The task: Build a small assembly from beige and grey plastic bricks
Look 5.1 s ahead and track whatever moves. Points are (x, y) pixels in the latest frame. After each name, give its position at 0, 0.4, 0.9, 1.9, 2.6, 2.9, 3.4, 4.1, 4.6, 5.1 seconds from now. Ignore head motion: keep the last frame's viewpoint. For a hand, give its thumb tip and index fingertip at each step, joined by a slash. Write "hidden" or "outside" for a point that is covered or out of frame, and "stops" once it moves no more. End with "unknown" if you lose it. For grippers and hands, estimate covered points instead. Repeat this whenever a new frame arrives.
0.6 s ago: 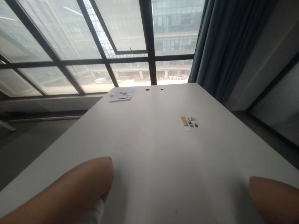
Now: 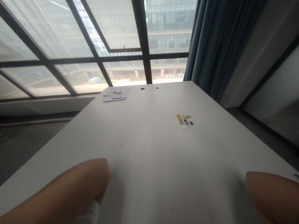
bunch of beige and grey bricks: (185, 121) (185, 121) (185, 121) (165, 122) (140, 138) (140, 140) (137, 136) (125, 144) stops

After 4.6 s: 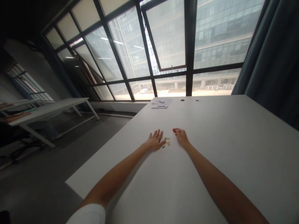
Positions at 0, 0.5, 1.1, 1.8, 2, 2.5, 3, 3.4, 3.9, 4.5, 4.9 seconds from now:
bunch of beige and grey bricks: (164, 142) (163, 141) (161, 139) (157, 138) stops
left hand: (166, 141)/(163, 131) (167, 132)/(166, 124) (166, 142)/(167, 137) (172, 151)/(174, 141) (175, 155)/(177, 143) (174, 154)/(177, 145) (172, 157)/(176, 148) (173, 155)/(176, 148) (173, 152)/(177, 148) stops
right hand: (175, 128)/(173, 130) (179, 126)/(176, 129) (179, 126)/(178, 127) (180, 126)/(178, 126) (180, 126)/(178, 126) (180, 125)/(178, 126) (182, 128)/(180, 128) stops

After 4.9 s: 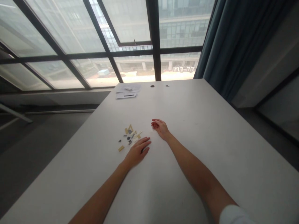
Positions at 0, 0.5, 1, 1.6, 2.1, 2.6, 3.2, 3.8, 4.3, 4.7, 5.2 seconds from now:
left hand: (148, 148)/(151, 143) (144, 146)/(147, 141) (120, 144)/(121, 142) (131, 136)/(133, 130) (141, 145)/(139, 134) (134, 135)/(128, 130) (130, 136)/(125, 133) (138, 136)/(128, 131) (143, 137)/(133, 130) (132, 148)/(125, 139) (137, 139)/(136, 132)
right hand: (155, 121)/(153, 121) (155, 122)/(154, 122) (155, 122)/(153, 122) (154, 122)/(153, 122) (154, 122)/(152, 122) (153, 122)/(151, 123) (152, 122)/(151, 123) (153, 123)/(151, 123) (153, 122)/(151, 123) (153, 122)/(151, 123) (159, 116)/(156, 116)

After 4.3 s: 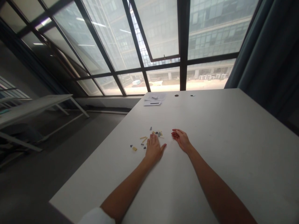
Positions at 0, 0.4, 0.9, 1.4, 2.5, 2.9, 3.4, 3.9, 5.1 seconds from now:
flat beige plate: hidden hidden (166, 141) (166, 141) (193, 135) (194, 135) (196, 133) (206, 130) (207, 129)
left hand: (165, 143)/(156, 134) (153, 152)/(149, 142) (159, 144)/(159, 137) (159, 145)/(158, 137) (193, 136)/(192, 136) stops
right hand: (175, 130)/(174, 130) (175, 130)/(173, 130) (182, 125)/(180, 124) (180, 135)/(179, 135) (195, 135)/(193, 135) (195, 136)/(193, 134) (197, 136)/(195, 136) (208, 132)/(205, 132) (208, 131)/(208, 133)

